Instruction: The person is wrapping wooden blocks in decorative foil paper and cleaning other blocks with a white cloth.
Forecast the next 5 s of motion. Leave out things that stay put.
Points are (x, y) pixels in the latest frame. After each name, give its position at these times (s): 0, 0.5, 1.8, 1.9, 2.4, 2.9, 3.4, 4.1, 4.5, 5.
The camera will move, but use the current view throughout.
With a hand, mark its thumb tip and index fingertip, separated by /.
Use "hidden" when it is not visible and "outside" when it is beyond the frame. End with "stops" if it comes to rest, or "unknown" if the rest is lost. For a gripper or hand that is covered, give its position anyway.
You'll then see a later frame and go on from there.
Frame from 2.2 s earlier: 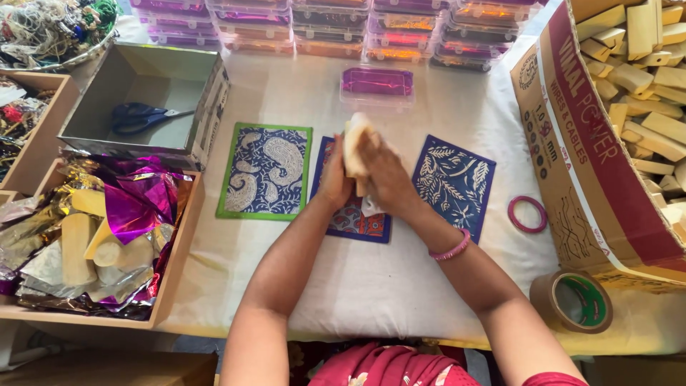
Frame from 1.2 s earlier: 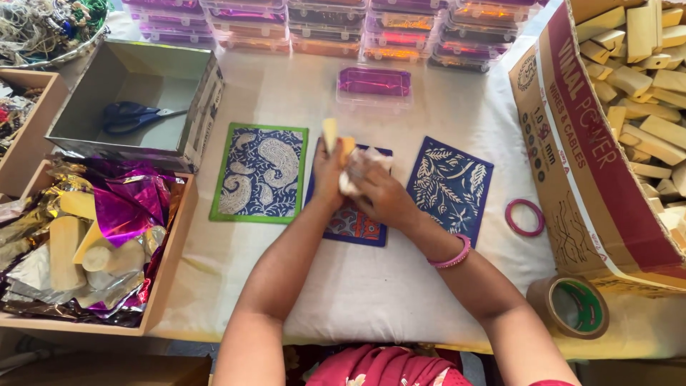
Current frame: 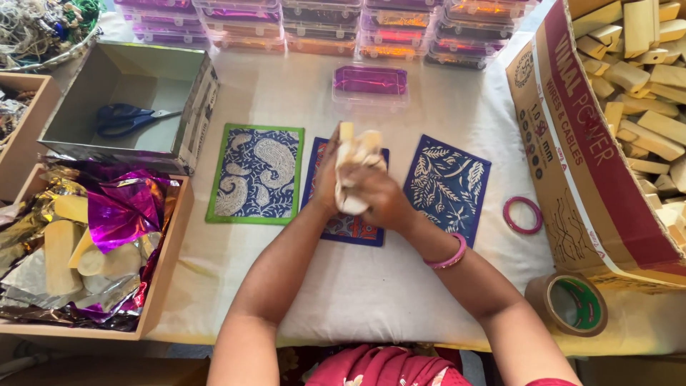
white cloth: (356, 172) (369, 161) (390, 153) (377, 156) (337, 169) (347, 171) (397, 149) (377, 149) (356, 172) (359, 156)
pair of pale wooden blocks: (354, 145) (353, 145) (371, 171) (372, 168) (339, 143) (334, 148) (373, 159) (360, 146) (351, 138) (363, 144)
left hand: (347, 149)/(349, 123) (349, 147)/(343, 118) (377, 160)/(375, 135) (382, 169)/(375, 146) (330, 141)/(341, 126) (326, 144)/(333, 130) (369, 160)/(359, 144) (382, 175)/(377, 142) (358, 156)/(343, 126) (355, 153)/(363, 137)
right hand: (356, 194)/(347, 182) (368, 173)/(369, 158) (389, 162)/(395, 135) (385, 161)/(384, 140) (349, 197)/(335, 171) (356, 197)/(354, 176) (396, 153)/(406, 135) (384, 159)/(392, 137) (357, 186)/(357, 157) (367, 171)/(380, 136)

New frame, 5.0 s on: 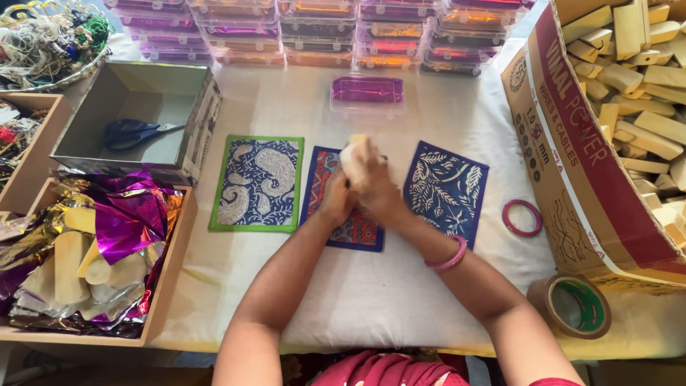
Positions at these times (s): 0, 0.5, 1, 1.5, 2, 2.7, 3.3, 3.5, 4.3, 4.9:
white cloth: (354, 164) (366, 166) (361, 152) (356, 163) (350, 152) (362, 165) (367, 156) (360, 163) (361, 186) (338, 169)
pair of pale wooden blocks: (358, 152) (360, 166) (363, 180) (355, 180) (356, 181) (369, 159) (363, 177) (361, 164) (353, 155) (369, 150)
left hand: (350, 161)/(358, 146) (356, 161)/(371, 155) (361, 169)/(374, 161) (349, 160)/(362, 149) (352, 163)/(365, 153) (361, 165)/(372, 153) (356, 163)/(371, 151) (349, 163)/(364, 154) (350, 158)/(343, 134) (354, 166)/(369, 158)
right hand: (362, 178)/(374, 144) (361, 183)/(357, 156) (368, 171)/(364, 148) (369, 179)/(365, 172) (350, 180)/(350, 147) (351, 188)/(354, 167) (362, 185)/(359, 177) (359, 184)/(364, 153) (356, 179)/(370, 146) (357, 188)/(345, 165)

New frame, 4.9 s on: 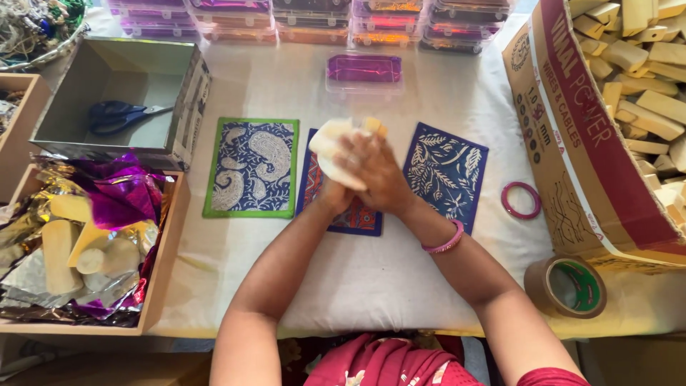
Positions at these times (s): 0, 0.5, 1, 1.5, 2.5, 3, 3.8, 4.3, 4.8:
white cloth: (337, 152) (391, 118) (369, 154) (369, 134) (374, 136) (369, 142) (351, 138) (336, 149) (357, 146)
pair of pale wooden blocks: (367, 133) (372, 148) (348, 151) (357, 160) (353, 154) (351, 154) (363, 111) (341, 114) (367, 124)
left hand: (352, 150)/(367, 141) (369, 158)/(363, 124) (361, 163)/(324, 117) (359, 169)/(339, 118) (352, 165)/(346, 131) (355, 166)/(330, 114) (342, 136)/(359, 127) (327, 132)/(338, 118) (348, 138)/(362, 129)
right hand: (356, 172)/(344, 148) (386, 139)/(384, 118) (370, 163)/(359, 149) (374, 162)/(370, 140) (365, 155)/(366, 141) (361, 154)/(358, 145) (351, 167)/(356, 129) (353, 178)/(342, 151) (356, 168)/(346, 148)

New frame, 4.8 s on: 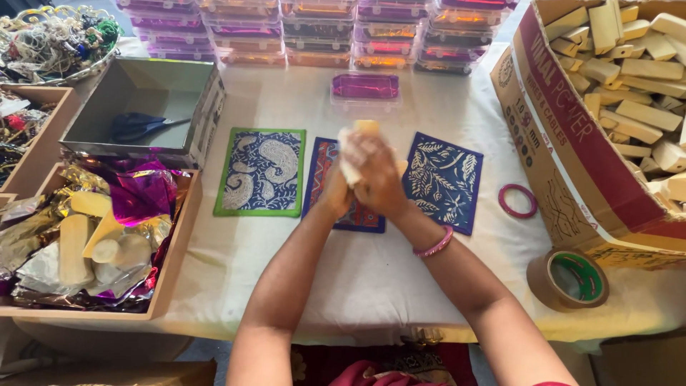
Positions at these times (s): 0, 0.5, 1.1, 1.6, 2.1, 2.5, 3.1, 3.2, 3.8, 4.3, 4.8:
white cloth: (355, 153) (359, 152) (394, 148) (377, 167) (379, 140) (364, 157) (373, 184) (370, 182) (385, 150) (353, 155) (378, 143)
pair of pale wooden blocks: (363, 137) (357, 169) (377, 165) (366, 148) (367, 176) (370, 150) (358, 158) (351, 156) (359, 160) (361, 154) (362, 177)
left hand: (346, 150)/(359, 143) (346, 153)/(363, 144) (365, 154)/(379, 144) (359, 152)/(365, 135) (361, 155)/(380, 155) (353, 152)/(373, 148) (354, 153)/(346, 133) (352, 153)/(336, 131) (347, 153)/(345, 141) (354, 158)/(365, 144) (355, 157)/(369, 146)
right hand: (355, 174)/(345, 155) (358, 161)/(366, 129) (395, 134)/(397, 116) (386, 149)/(384, 138) (362, 166)/(361, 146) (361, 178)/(362, 154) (363, 166)/(372, 141) (360, 168)/(365, 146) (366, 171)/(381, 144) (351, 189)/(346, 165) (360, 172)/(364, 152)

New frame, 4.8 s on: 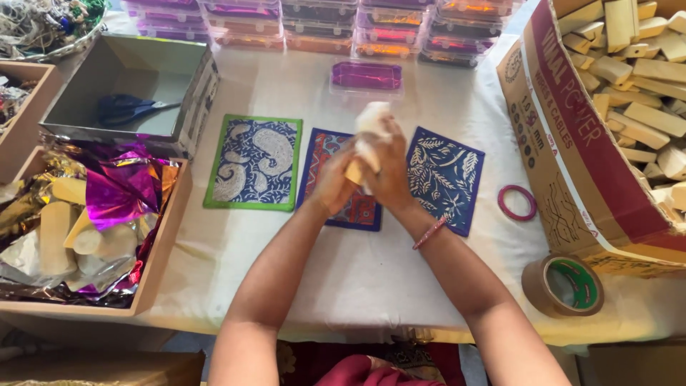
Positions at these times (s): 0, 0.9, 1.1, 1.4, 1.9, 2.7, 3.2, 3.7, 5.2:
white cloth: (373, 132) (379, 154) (364, 158) (373, 144) (369, 154) (347, 149) (362, 154) (347, 172) (381, 146)
pair of pale wooden blocks: (357, 167) (359, 163) (341, 149) (359, 175) (363, 159) (345, 135) (350, 175) (323, 140) (364, 166)
left hand: (350, 146)/(365, 134) (366, 175)/(343, 122) (349, 144)/(326, 119) (353, 143)/(363, 140) (371, 166)/(363, 141) (342, 140)/(357, 131) (352, 152)/(362, 146) (321, 134)/(312, 114) (355, 149)/(364, 133)
right hand: (354, 163)/(359, 141) (366, 156)/(369, 141) (357, 169)/(356, 146) (360, 164)/(358, 141) (369, 153)/(368, 141) (353, 173)/(344, 154) (354, 167)/(354, 145) (343, 179)/(346, 152) (380, 150)/(385, 121)

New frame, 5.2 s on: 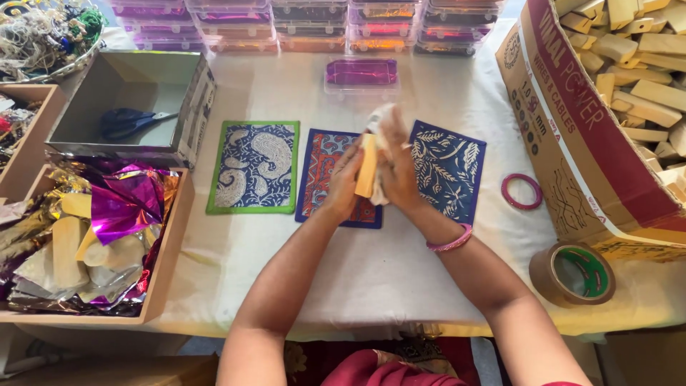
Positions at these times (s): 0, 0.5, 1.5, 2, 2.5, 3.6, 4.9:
white cloth: (383, 145) (364, 149) (342, 142) (351, 169) (365, 149) (379, 142) (416, 151)
pair of pale wooden blocks: (367, 165) (354, 171) (351, 139) (330, 132) (354, 146) (365, 164) (333, 173)
left hand: (357, 148)/(366, 131) (346, 147)/(355, 132) (342, 146)/(361, 138) (327, 138)/(321, 116) (346, 139)/(349, 119) (357, 143)/(372, 133) (68, 199)/(47, 194)
right hand: (382, 148)/(386, 119) (360, 165)/(357, 136) (346, 184)/(337, 163) (350, 172)/(358, 148) (370, 153)/(370, 125) (374, 155)/(372, 134) (174, 221)/(168, 208)

